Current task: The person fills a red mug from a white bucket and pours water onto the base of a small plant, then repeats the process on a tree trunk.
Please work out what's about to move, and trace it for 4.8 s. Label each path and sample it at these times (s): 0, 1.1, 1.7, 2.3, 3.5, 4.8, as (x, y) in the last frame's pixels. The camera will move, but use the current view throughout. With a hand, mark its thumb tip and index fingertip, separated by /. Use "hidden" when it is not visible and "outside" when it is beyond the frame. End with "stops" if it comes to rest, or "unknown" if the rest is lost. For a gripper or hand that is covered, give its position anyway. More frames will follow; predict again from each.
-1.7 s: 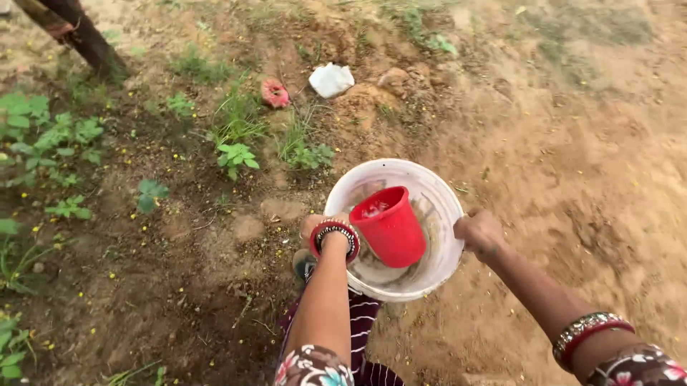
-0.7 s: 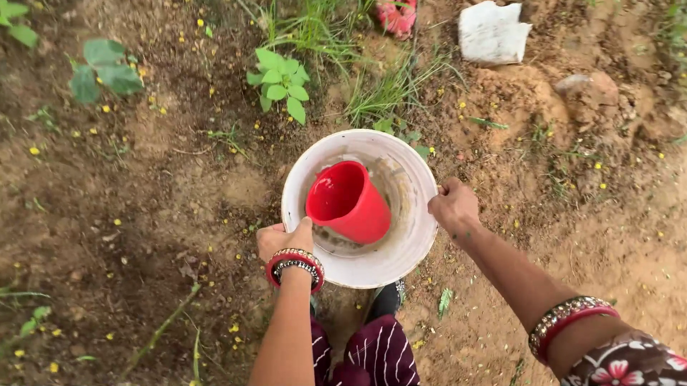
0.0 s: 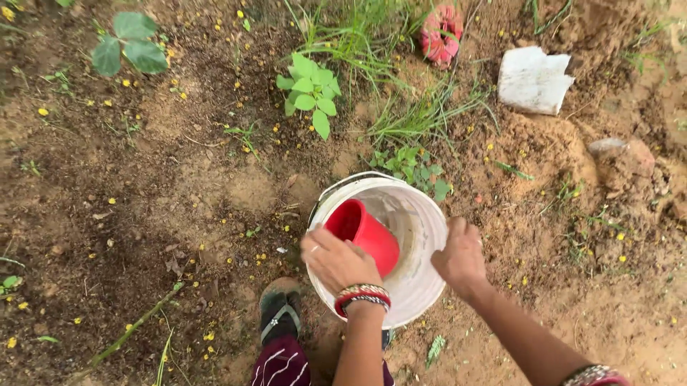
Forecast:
red plastic mug: (363, 236) (379, 230) (338, 211) (252, 203) outside hidden
left hand: (348, 246)/(319, 240) (375, 242)/(346, 233) (381, 243)/(360, 236) (337, 258)/(276, 236) outside unknown
right hand: (446, 254)/(451, 227) (371, 236)/(366, 208) (373, 229)/(374, 212) (336, 248)/(333, 199) outside outside

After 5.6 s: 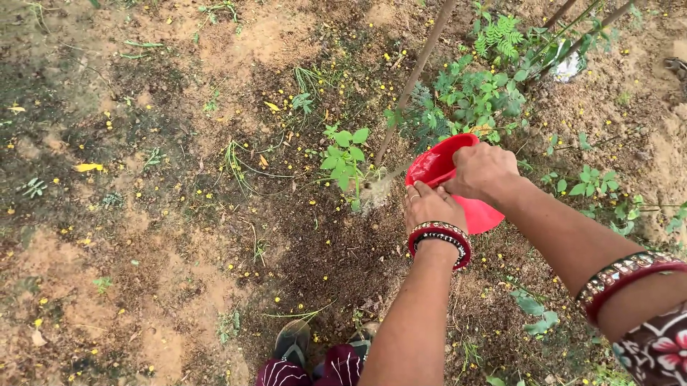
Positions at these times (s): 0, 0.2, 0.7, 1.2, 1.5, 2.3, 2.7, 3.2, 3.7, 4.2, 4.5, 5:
red plastic mug: (453, 182) (452, 180) (447, 173) (437, 164) (434, 159) (447, 146) (453, 139) (458, 132) (457, 134) (443, 185) (428, 227) (407, 351)
left hand: (440, 187)/(413, 181) (439, 186)/(412, 180) (433, 181)/(407, 176) (424, 178)/(398, 174) (420, 175)/(396, 172) (425, 167)/(401, 165) (427, 166)/(404, 163) (430, 167)/(404, 162) (433, 172)/(406, 166) (431, 201)/(406, 177) (423, 252)/(409, 213) (396, 363)/(391, 355)
right hand: (447, 187)/(461, 172) (444, 185)/(461, 170) (440, 180)/(456, 163) (429, 175)/(443, 155) (424, 174)/(438, 153) (428, 167)/(447, 141) (429, 165)/(451, 128) (432, 158)/(453, 108) (436, 162)/(455, 122) (435, 199)/(464, 193) (412, 234)/(449, 243) (397, 377)/(425, 377)

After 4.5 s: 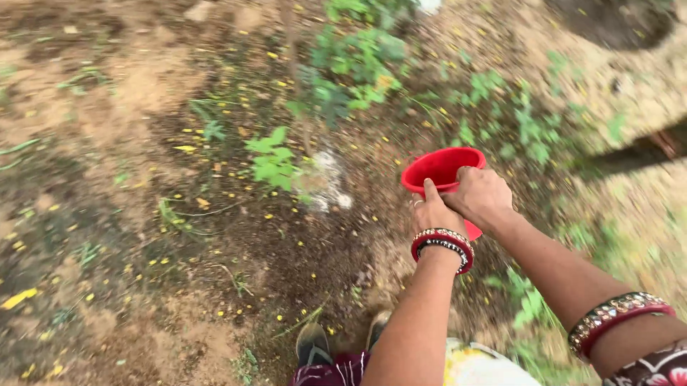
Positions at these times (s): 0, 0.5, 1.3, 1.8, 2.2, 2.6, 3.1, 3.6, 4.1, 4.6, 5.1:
red plastic mug: (444, 186) (469, 288) outside outside outside outside outside outside outside outside outside
left hand: (451, 207)/(424, 181) (467, 301)/(459, 298) outside outside outside outside outside/(418, 383) outside outside outside/(644, 368) outside
right hand: (435, 197)/(463, 190) (472, 312)/(490, 300) outside outside outside outside outside outside outside outside outside

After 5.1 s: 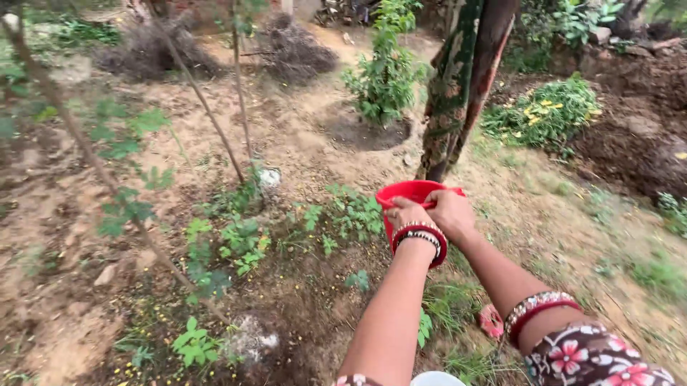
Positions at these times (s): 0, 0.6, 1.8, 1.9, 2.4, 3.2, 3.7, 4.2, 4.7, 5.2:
red plastic mug: (413, 209) (389, 167) (340, 135) (341, 133) (344, 135) (344, 130) (342, 127) (340, 123) stops
left hand: (425, 218)/(390, 200) (417, 179)/(367, 156) (341, 136)/(314, 129) (340, 134)/(314, 129) (335, 134)/(321, 133) (332, 129)/(321, 129) (331, 126)/(318, 126) (328, 124)/(314, 126) stops
right hand: (421, 213)/(428, 208) (396, 164)/(400, 159) (338, 128)/(341, 124) (337, 126)/(340, 122) (338, 125)/(341, 121) (333, 119)/(338, 112) (328, 117)/(336, 112) (326, 114)/(333, 109) stops

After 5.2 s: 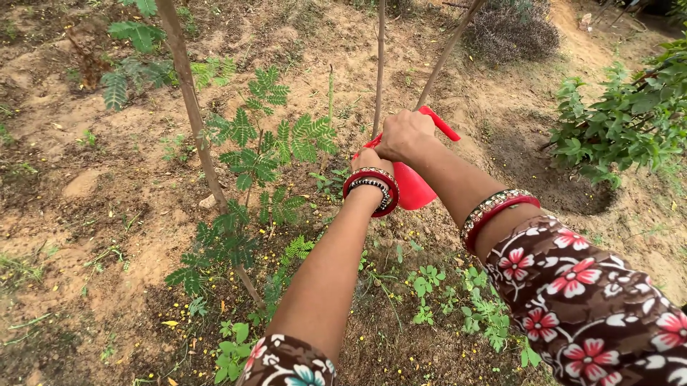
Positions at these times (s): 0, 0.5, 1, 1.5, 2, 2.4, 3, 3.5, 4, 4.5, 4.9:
red plastic mug: (403, 162) (401, 158) (399, 154) (398, 148) (397, 142) (395, 137) (392, 133) (392, 127) (395, 124) (394, 122) (396, 128)
right hand: (376, 147)/(396, 138) (371, 149)/(395, 138) (368, 149)/(392, 137) (373, 144)/(390, 135) (371, 139)/(385, 131) (369, 137)/(383, 129) (370, 132)/(378, 128) (372, 130)/(379, 126) (373, 127)/(381, 122) (375, 127)/(384, 111) (374, 141)/(392, 125)

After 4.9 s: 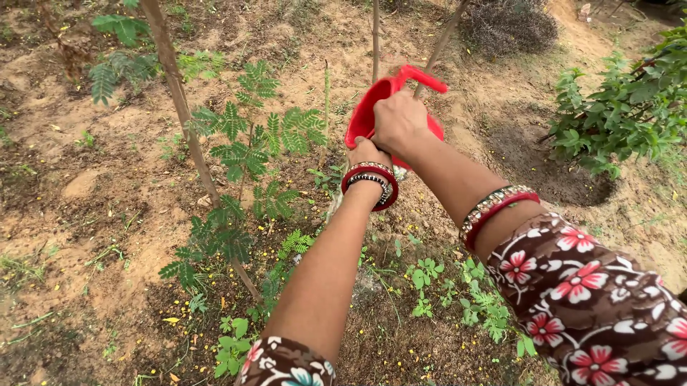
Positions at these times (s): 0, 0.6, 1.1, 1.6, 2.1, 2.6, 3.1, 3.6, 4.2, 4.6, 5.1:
red plastic mug: (394, 122) (409, 158) (463, 230) (489, 359) outside outside outside outside outside outside outside
left hand: (381, 147)/(362, 144) (405, 175)/(381, 154) (455, 259)/(430, 223) outside/(453, 336) outside outside outside outside outside outside outside
right hand: (373, 136)/(390, 119) (404, 168)/(424, 162) (453, 245)/(475, 236) (471, 373)/(509, 372) outside outside outside outside outside outside outside

